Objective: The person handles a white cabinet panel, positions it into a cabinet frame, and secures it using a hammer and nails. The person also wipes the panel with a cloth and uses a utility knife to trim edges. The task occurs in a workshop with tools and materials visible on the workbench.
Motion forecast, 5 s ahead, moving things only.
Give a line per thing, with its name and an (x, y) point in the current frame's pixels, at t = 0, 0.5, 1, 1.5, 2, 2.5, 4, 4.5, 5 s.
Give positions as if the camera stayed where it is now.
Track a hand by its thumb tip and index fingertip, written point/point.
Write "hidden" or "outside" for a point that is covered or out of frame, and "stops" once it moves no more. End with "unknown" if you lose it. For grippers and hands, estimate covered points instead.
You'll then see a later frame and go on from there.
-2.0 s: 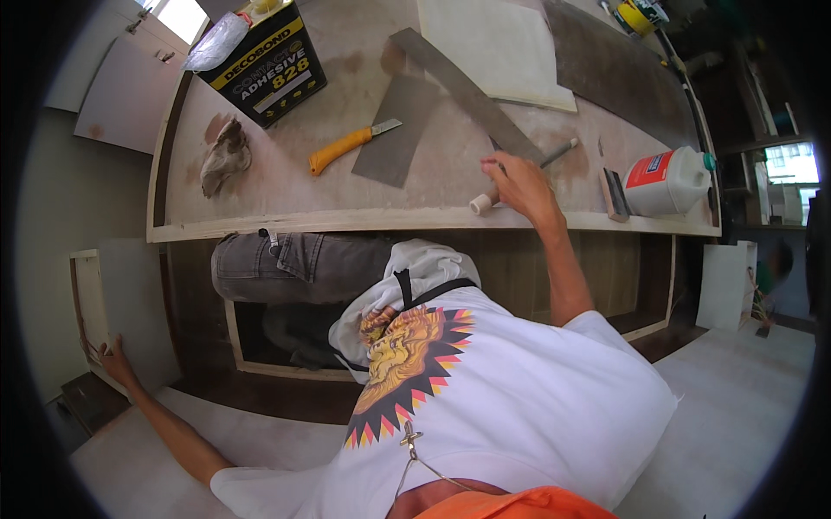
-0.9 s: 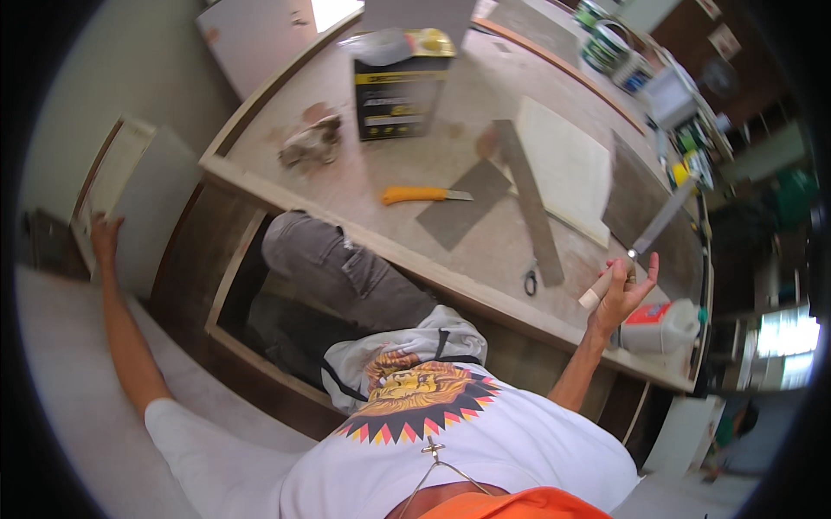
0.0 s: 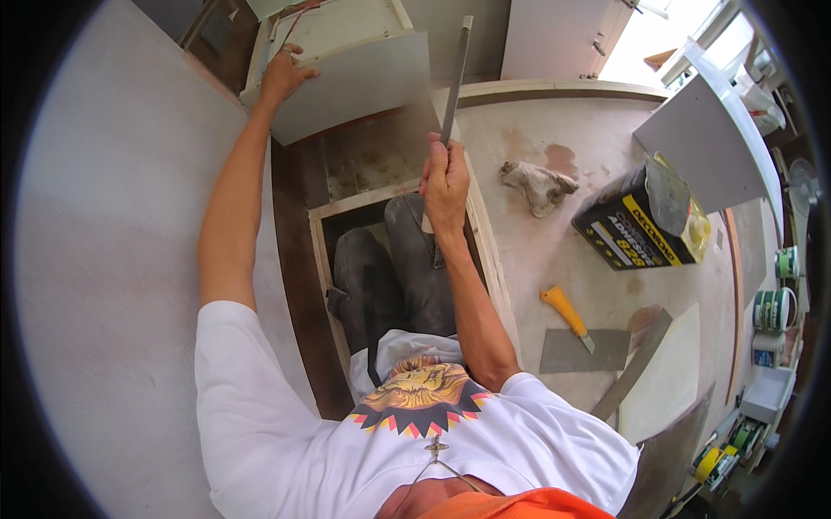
long metal file with wooden handle: (448, 126) (438, 105) (436, 99) (417, 116) (408, 105) (411, 101) (368, 84) (383, 92) (431, 98)
left hand: (318, 73)/(298, 53) (316, 76)/(297, 57) (321, 77)/(303, 55) (329, 64)/(321, 42) (452, 19)/(452, 13) (456, 19)/(462, 4) (419, 10)/outside (418, 2)/outside (394, 19)/(393, 10)
right hand: (440, 145)/(427, 143) (431, 115)/(421, 120) (429, 106)/(424, 110) (407, 124)/(408, 123) (398, 103)/(393, 100) (402, 88)/(395, 89) (365, 81)/(362, 81) (371, 82)/(365, 83) (424, 99)/(412, 105)

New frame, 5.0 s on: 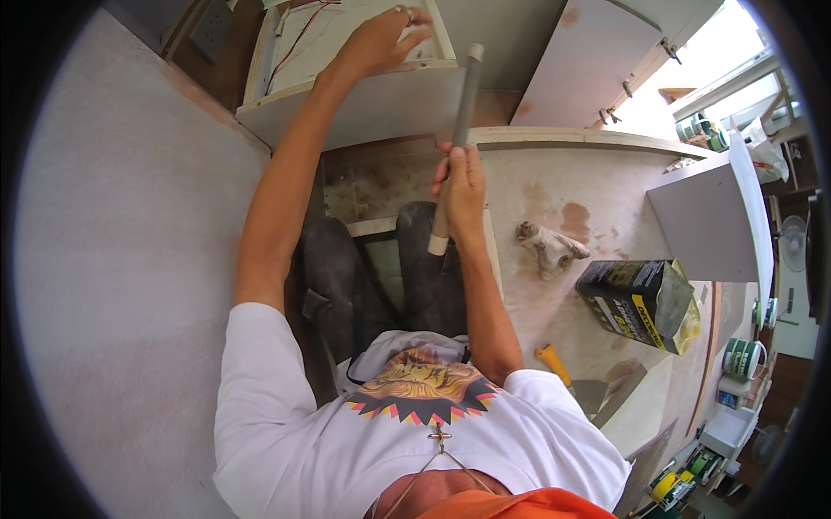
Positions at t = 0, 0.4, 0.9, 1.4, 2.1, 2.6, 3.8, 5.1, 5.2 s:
long metal file with wooden handle: (458, 147) (467, 158) (456, 173) (447, 137) (456, 115) (397, 142) (368, 148) (340, 150) (311, 121)
left hand: (427, 37)/(425, 23) (415, 73)/(412, 67) (373, 40)/(371, 37) (366, 37)/(362, 30) (380, 30)/(375, 21) (467, 36)/(469, 20) (433, 29)/(443, 12) (390, 28)/(394, 20) (373, 16)/(377, 8)
right hand: (452, 149)/(436, 149) (465, 159)/(450, 161) (437, 161)/(453, 125) (437, 134)/(439, 102) (447, 113)/(451, 95) (391, 135)/(386, 127) (357, 133)/(352, 129) (317, 137)/(317, 136) (303, 123)/(303, 122)

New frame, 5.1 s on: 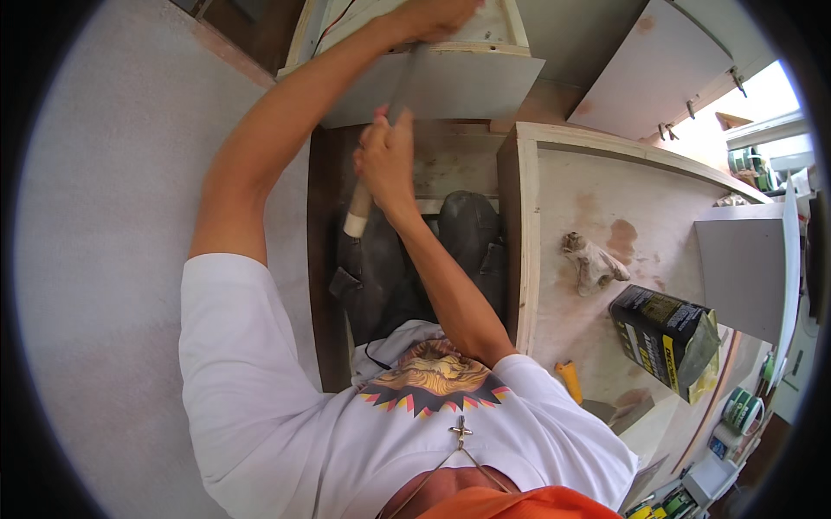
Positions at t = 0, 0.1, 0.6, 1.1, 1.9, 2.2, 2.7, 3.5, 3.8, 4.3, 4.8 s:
long metal file with wooden handle: (390, 127) (361, 93) (366, 115) (339, 121) (306, 115) (315, 103) (370, 145) (434, 150) (471, 193) (463, 210) (453, 216)
left hand: (456, 4)/outside outside outside outside outside outside outside (347, 67)/(341, 49) (347, 58)/(342, 52) (387, 53)/(382, 48) (382, 48)/(380, 43)
right hand: (367, 112)/(366, 110) (352, 95)/(352, 94) (353, 108)/(352, 112) (331, 115)/(329, 116) (306, 114)/(306, 111) (300, 109)/(302, 110) (358, 136)/(352, 139) (422, 140)/(416, 142) (463, 186)/(455, 185) (454, 207)/(447, 210) (442, 213)/(440, 218)

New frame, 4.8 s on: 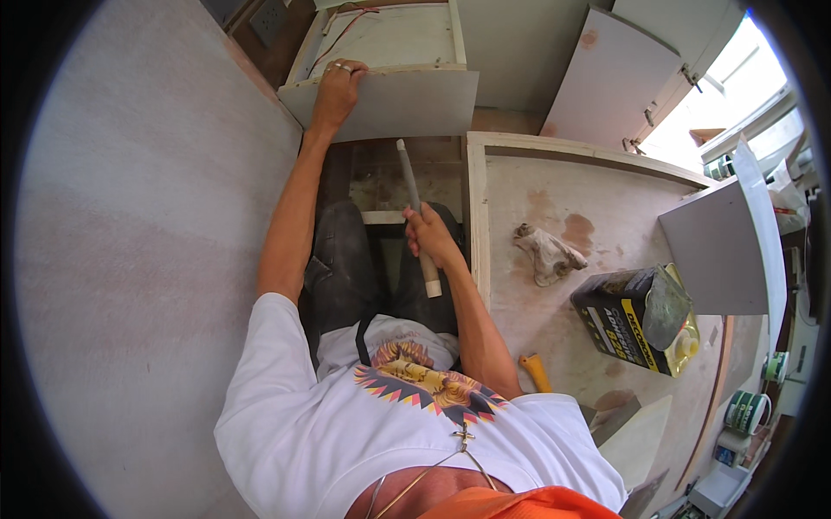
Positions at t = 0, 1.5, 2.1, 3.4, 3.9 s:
long metal file with wooden handle: (418, 215) (403, 228) (398, 230) (401, 227) (403, 225)
left hand: (363, 72)/(362, 69) (455, 159)/(453, 153) (409, 112)/(420, 111) (406, 70)/(402, 69) (413, 67)/(410, 65)
right hand: (408, 211)/(407, 217) (392, 224)/(396, 225) (388, 225)/(390, 229) (390, 223)/(394, 225) (392, 221)/(396, 226)

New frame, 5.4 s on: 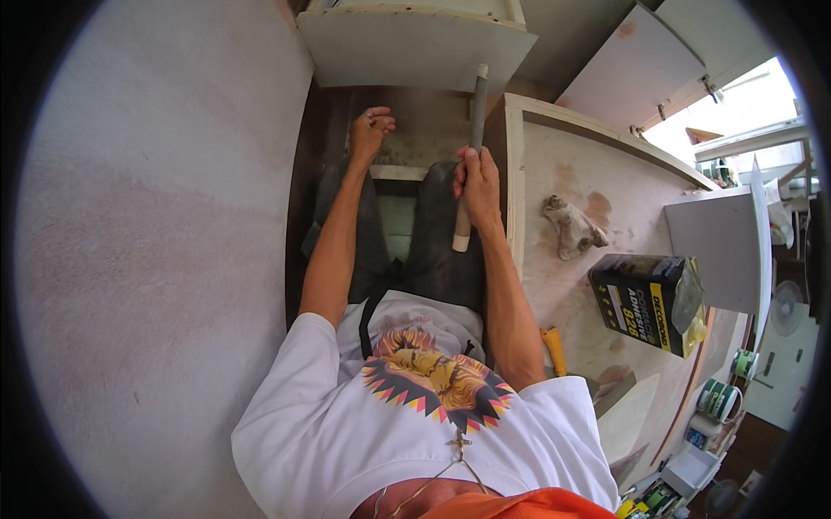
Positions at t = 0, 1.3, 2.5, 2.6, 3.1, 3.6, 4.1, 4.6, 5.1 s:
long metal file with wooden handle: (473, 156) (479, 159) (448, 146) (441, 142) (447, 142) (440, 141) (436, 146) stops
left hand: (382, 117)/(389, 113) (392, 133)/(395, 123) (387, 116)/(387, 121) (388, 114)/(389, 115) (392, 114)/(399, 109) (398, 109)/(398, 104) (399, 118)/(397, 108) (405, 121)/(410, 112) (408, 125)/(410, 113)
right hand: (469, 149)/(458, 159) (478, 153)/(465, 160) (444, 142)/(444, 148) (439, 142)/(439, 148) (442, 140)/(441, 146) (436, 140)/(436, 147) (430, 143)/(431, 150) (427, 150)/(430, 145) (424, 148)/(426, 154)

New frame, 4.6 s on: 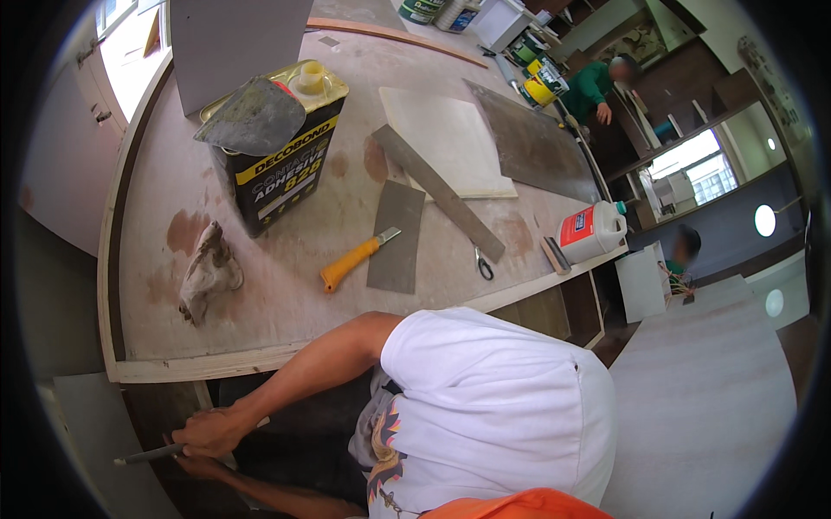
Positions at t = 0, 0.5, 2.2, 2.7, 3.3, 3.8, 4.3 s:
right hand: (194, 453)/(188, 444) (195, 458)/(197, 447) (200, 459)/(200, 449) (202, 458)/(201, 445) (203, 461)/(203, 450) stops

